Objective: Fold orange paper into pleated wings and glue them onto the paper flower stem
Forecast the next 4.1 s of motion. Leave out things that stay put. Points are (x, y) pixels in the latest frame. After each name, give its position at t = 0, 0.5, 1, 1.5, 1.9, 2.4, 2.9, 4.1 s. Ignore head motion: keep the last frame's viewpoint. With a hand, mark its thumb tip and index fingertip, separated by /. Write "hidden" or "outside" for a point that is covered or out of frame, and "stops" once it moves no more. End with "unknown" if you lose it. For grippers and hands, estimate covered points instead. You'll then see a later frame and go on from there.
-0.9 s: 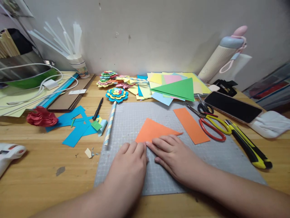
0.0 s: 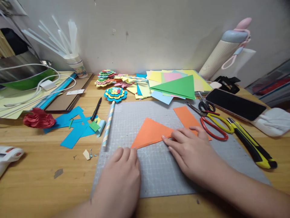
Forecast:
orange paper triangle: (151, 133) (151, 132) (151, 131) (152, 132) (152, 132) (155, 135) (156, 141) (153, 139)
left hand: (131, 169)/(132, 167) (135, 150)/(130, 156) (147, 150)/(154, 146) (146, 144)/(147, 145) (149, 144)/(151, 144) (155, 145)/(155, 147) (155, 150)/(150, 156) (153, 153)/(153, 157)
right hand: (171, 145)/(163, 141) (171, 137)/(168, 136) (165, 143)/(157, 144) (163, 143)/(160, 145) (164, 142)/(162, 145) (164, 147)/(162, 150) (165, 150)/(169, 155) (162, 153)/(159, 156)

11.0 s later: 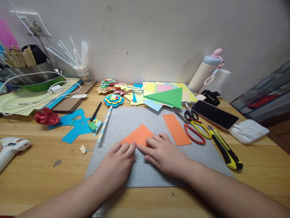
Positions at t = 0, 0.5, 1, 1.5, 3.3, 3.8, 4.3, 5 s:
left hand: (133, 158)/(135, 154) (130, 155)/(133, 150) (121, 153)/(125, 149) (115, 153)/(120, 149) (138, 143)/(137, 146) (138, 143)/(136, 147) (137, 144)/(135, 148) (136, 146)/(135, 149)
right hand: (145, 157)/(138, 147) (145, 158)/(140, 158) (150, 153)/(143, 150) (168, 152)/(165, 154) unknown

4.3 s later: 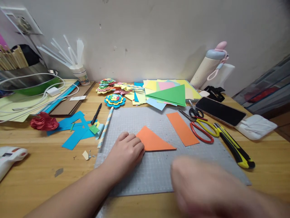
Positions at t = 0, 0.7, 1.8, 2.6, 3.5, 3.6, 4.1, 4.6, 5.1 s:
left hand: (143, 147)/(142, 151) (143, 149)/(142, 152) (144, 145)/(139, 149) (148, 145)/(141, 147) (150, 147)/(146, 150) (153, 146)/(149, 150) (153, 143)/(148, 148) (155, 142)/(149, 148) (157, 143)/(148, 144)
right hand: (162, 168)/(158, 167) (153, 149)/(153, 151) (152, 145)/(154, 148) (156, 144)/(164, 149) (161, 145)/(163, 147) (160, 144)/(163, 147) (163, 143)/(167, 146) stops

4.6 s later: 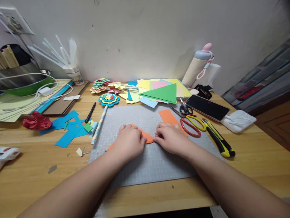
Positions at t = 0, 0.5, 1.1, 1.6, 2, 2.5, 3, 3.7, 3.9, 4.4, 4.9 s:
right hand: (154, 138)/(158, 141) (153, 137)/(158, 140) (151, 136)/(157, 140) (149, 139)/(153, 141) (149, 138)/(153, 141) (152, 142)/(155, 143) (148, 143)/(152, 145) (148, 142)/(151, 144) (148, 141)/(151, 144) (149, 142)/(154, 143) (154, 143)/(158, 145)

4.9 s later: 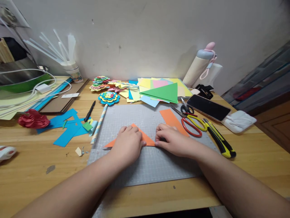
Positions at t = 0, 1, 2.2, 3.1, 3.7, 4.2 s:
left hand: (145, 141)/(140, 142) (145, 140)/(139, 142) (137, 147)/(134, 148) (138, 143)/(131, 145) (139, 145)/(134, 148) (139, 145)/(134, 149)
right hand: (156, 142)/(159, 145) (155, 139)/(160, 143) (146, 144)/(148, 145) (144, 142)/(149, 145) (143, 144)/(146, 146) (142, 144)/(145, 147)

